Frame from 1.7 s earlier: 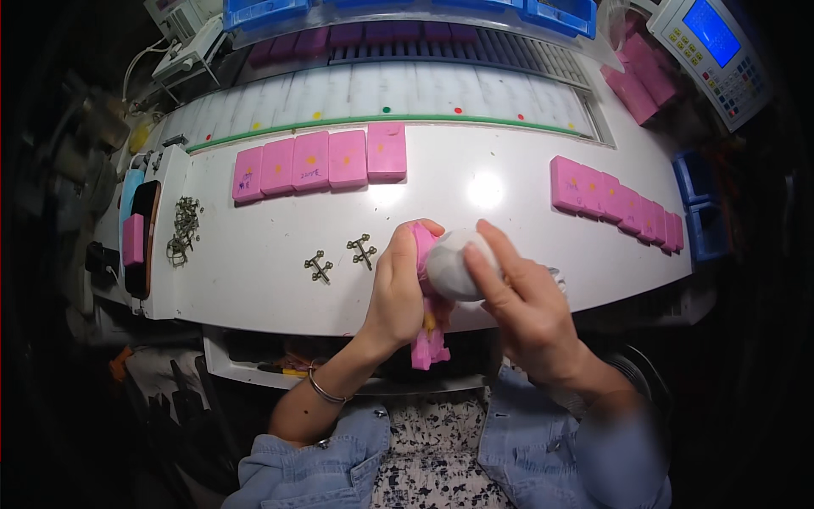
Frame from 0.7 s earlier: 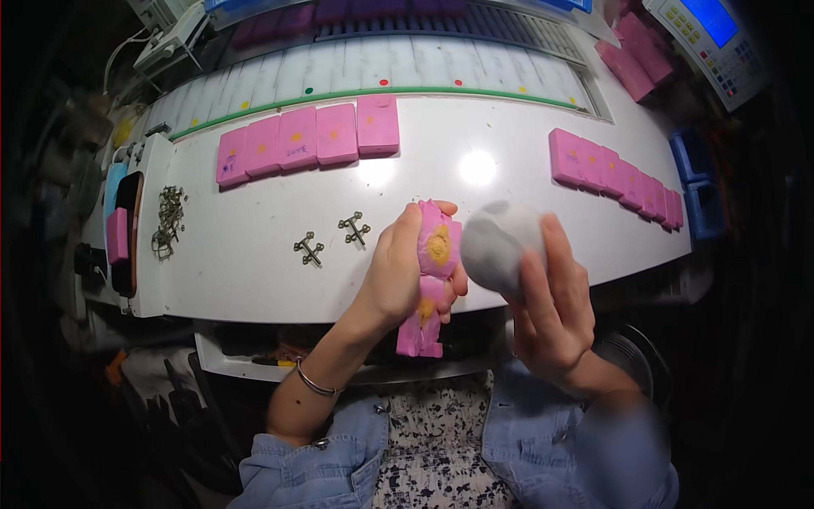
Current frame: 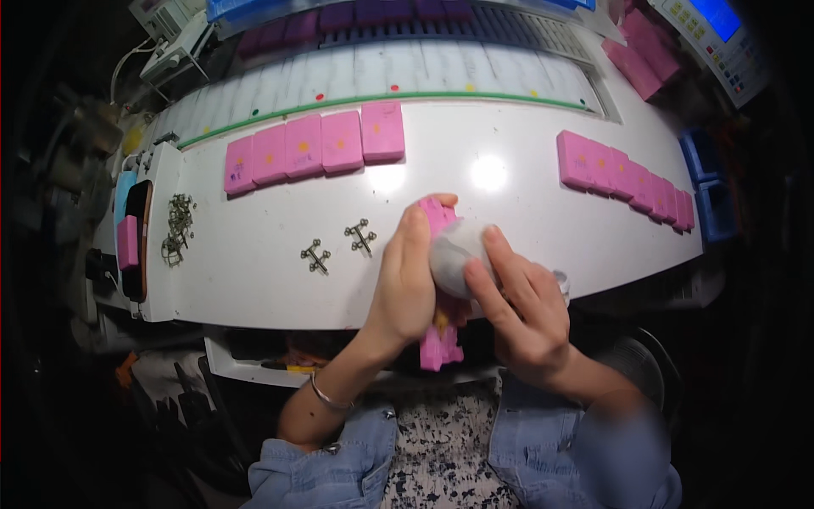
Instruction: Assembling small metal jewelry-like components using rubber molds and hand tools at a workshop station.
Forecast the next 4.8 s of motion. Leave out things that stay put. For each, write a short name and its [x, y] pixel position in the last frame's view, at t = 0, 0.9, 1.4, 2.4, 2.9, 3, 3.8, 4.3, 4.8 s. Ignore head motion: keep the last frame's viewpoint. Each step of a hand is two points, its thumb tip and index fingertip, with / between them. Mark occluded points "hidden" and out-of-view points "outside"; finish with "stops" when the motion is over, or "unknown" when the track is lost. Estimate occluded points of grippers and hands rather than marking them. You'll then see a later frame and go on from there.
pink rubber mold: [439, 290] [437, 244] [312, 246] [168, 91] hidden hidden hidden hidden hidden
pink rubber mold: [383, 132] [383, 132] [383, 132] [380, 128] [427, 214] [424, 234] [407, 290] stops
dark flower-shaped casting with stem: hidden hidden hidden hidden hidden hidden [408, 276] [409, 276] [431, 283]
left hand: [410, 208]/[447, 203] [374, 277]/[454, 204] [376, 227]/[419, 183] [243, 84]/[241, 85] [402, 209]/[451, 218] [398, 223]/[451, 227] [372, 225]/[438, 276] [383, 219]/[439, 270] [373, 215]/[440, 263]
right hand: [502, 294]/[487, 250] [451, 291]/[464, 230] [413, 247]/[410, 210] [392, 169]/[384, 73] [421, 268]/[437, 191] [434, 278]/[439, 210] [445, 225]/[432, 231] [418, 255]/[426, 258] [446, 236]/[441, 250]

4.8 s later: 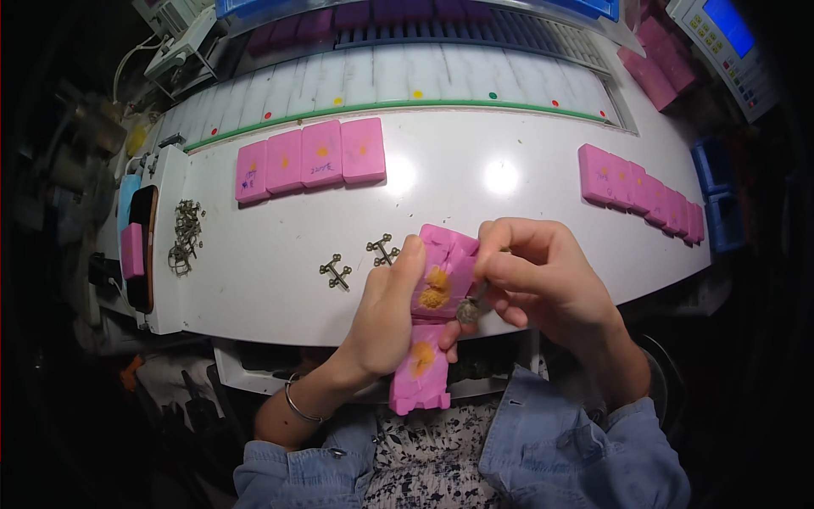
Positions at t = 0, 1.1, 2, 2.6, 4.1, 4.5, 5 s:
white cloth powder pouch: [506, 277] [506, 277] [506, 277] [506, 277] [506, 277] [506, 277] [466, 279]
pink rubber mold: [431, 316] [473, 386] [450, 397] [427, 406] [379, 288] [435, 314] [431, 303]
dark flower-shaped casting with stem: [468, 309] [479, 341] [474, 362] [468, 380] hidden hidden hidden
left hand: [404, 234]/[469, 283] [496, 362]/[495, 329] [487, 370]/[481, 358] [475, 392]/[469, 380] [258, 210]/[398, 174] [392, 246]/[465, 245] [397, 232]/[442, 226]
right hand: [485, 262]/[478, 275] [518, 363]/[520, 327] [512, 372]/[509, 364] [504, 390]/[492, 411] [392, 213]/[390, 210] [487, 245]/[466, 234] [505, 312]/[485, 260]

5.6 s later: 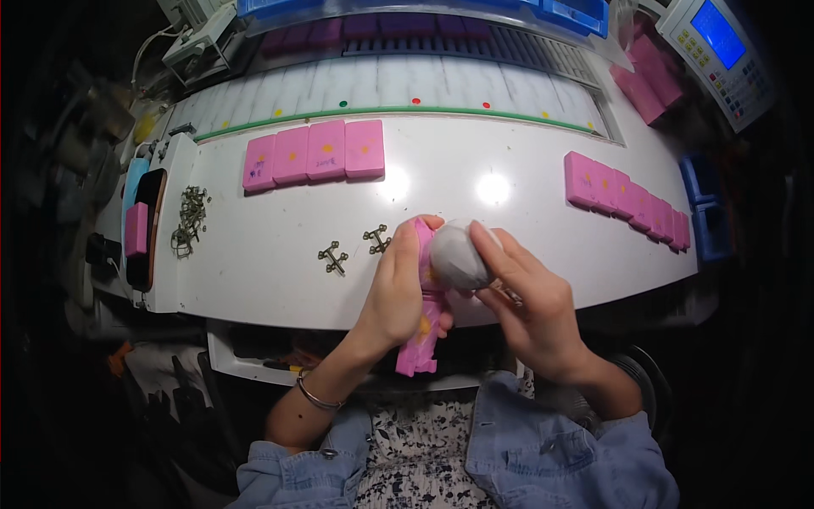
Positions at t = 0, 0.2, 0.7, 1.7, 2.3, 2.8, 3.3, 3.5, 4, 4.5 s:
white cloth powder pouch: [462, 255] [458, 264] [458, 259] [466, 232] stops
pink rubber mold: [426, 293] [426, 289] [411, 289] [296, 246] [312, 202] [215, 108] [198, 89] [205, 83] [203, 95] outside
pink rubber mold: [365, 149] [365, 149] [365, 149] [365, 149] [365, 149] [365, 149] [368, 156] [371, 149] [404, 151] [483, 145]
left hand: [403, 220]/[442, 228] [390, 215]/[426, 209] [393, 214]/[428, 212] [335, 273]/[426, 257] [421, 299]/[405, 250] [262, 130]/[283, 143] [211, 109]/[198, 105] [217, 98]/[205, 99] [199, 112]/[191, 99] [458, 144]/[462, 151]
right hand: [493, 294]/[483, 225] [490, 298]/[483, 236] [482, 302]/[464, 245] [450, 306]/[450, 278] [435, 295]/[437, 255] [393, 194]/[393, 137] [391, 202]/[377, 134] [390, 184]/[381, 125] [398, 182]/[396, 92] [501, 202]/[523, 88]

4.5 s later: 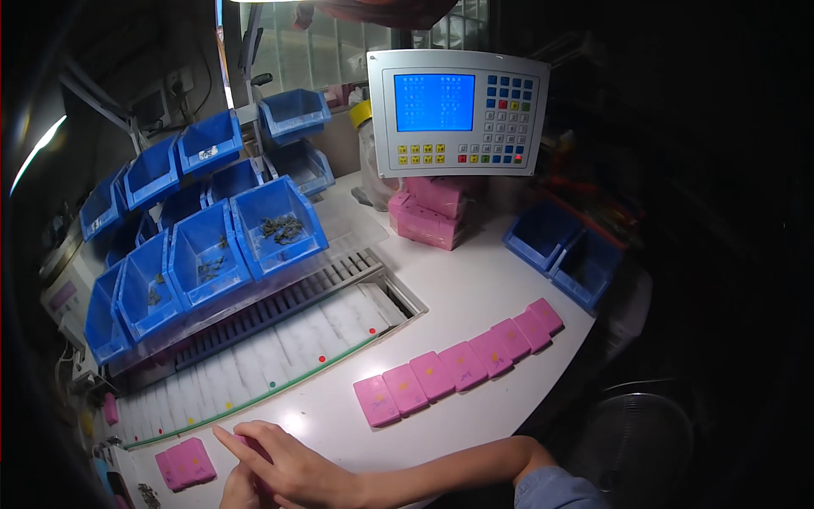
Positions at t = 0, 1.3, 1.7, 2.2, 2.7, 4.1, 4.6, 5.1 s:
pink rubber mold: [256, 450] outside outside outside outside outside outside outside
dark flower-shaped casting with stem: hidden [251, 507] outside outside outside outside outside outside
left hand: [244, 454]/[267, 438] [211, 491]/[269, 486] outside outside outside outside outside outside
right hand: [273, 494]/[225, 434] outside/[254, 508] outside outside outside outside outside outside

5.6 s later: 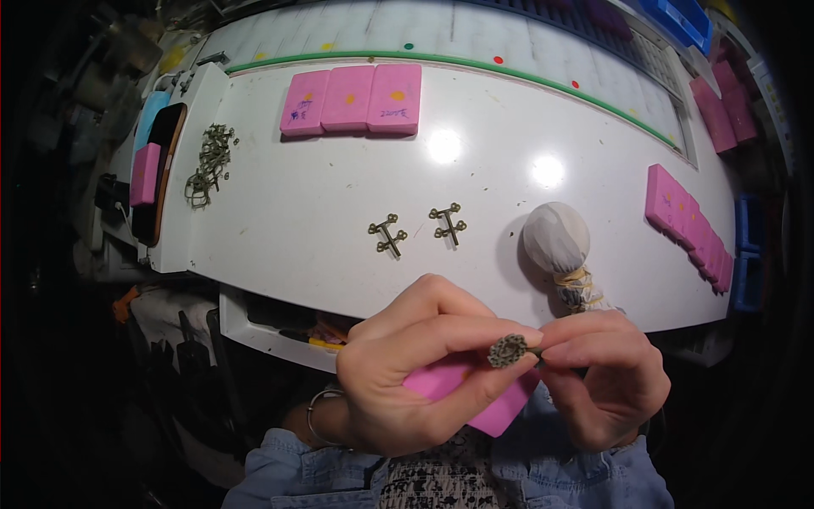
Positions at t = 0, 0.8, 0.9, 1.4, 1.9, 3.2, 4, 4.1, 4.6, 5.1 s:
white cloth powder pouch: [556, 238] [556, 238] [556, 238] [556, 238] [556, 238] [556, 238] [556, 238] [554, 243] [564, 254] [550, 272]
pink rubber mold: [476, 391] [474, 391] [475, 391] [471, 393] [471, 397] [402, 250] [493, 329] [489, 313] [490, 289] [516, 282]
left hand: [514, 364]/[519, 337] [512, 359]/[517, 331] [512, 360]/[516, 332] [516, 360]/[519, 335] [518, 362]/[521, 338] [381, 160]/[419, 166] [450, 240]/[527, 249] [441, 221]/[508, 240] [473, 204]/[514, 226] [496, 205]/[527, 201]
right hand: [534, 368]/[553, 347] [534, 370]/[548, 353] [532, 370]/[548, 352] [535, 372]/[548, 357] [534, 377]/[551, 361] outside [563, 283]/[575, 212] [558, 300]/[574, 223] [587, 309]/[595, 248] [566, 328]/[584, 262]

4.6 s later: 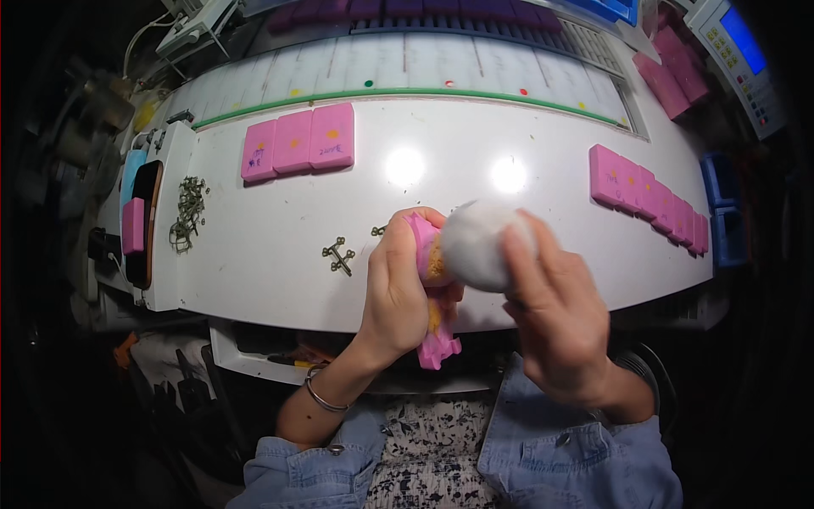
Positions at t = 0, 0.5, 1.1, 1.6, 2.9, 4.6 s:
white cloth powder pouch: [486, 246] [480, 263] [476, 273] [480, 284] [496, 255] [492, 259]
pink rubber mold: [432, 288] [448, 277] [434, 287] [442, 295] [432, 262] [211, 70]
left hand: [403, 216]/[449, 230] [413, 212]/[453, 206] [389, 225]/[443, 216] [401, 225]/[455, 231] [385, 215]/[442, 217] [217, 67]/[199, 78]
right hand: [527, 294]/[512, 235] [514, 315]/[506, 250] [511, 327]/[498, 262] [510, 331]/[501, 275] [525, 319]/[495, 264] [362, 176]/[353, 104]

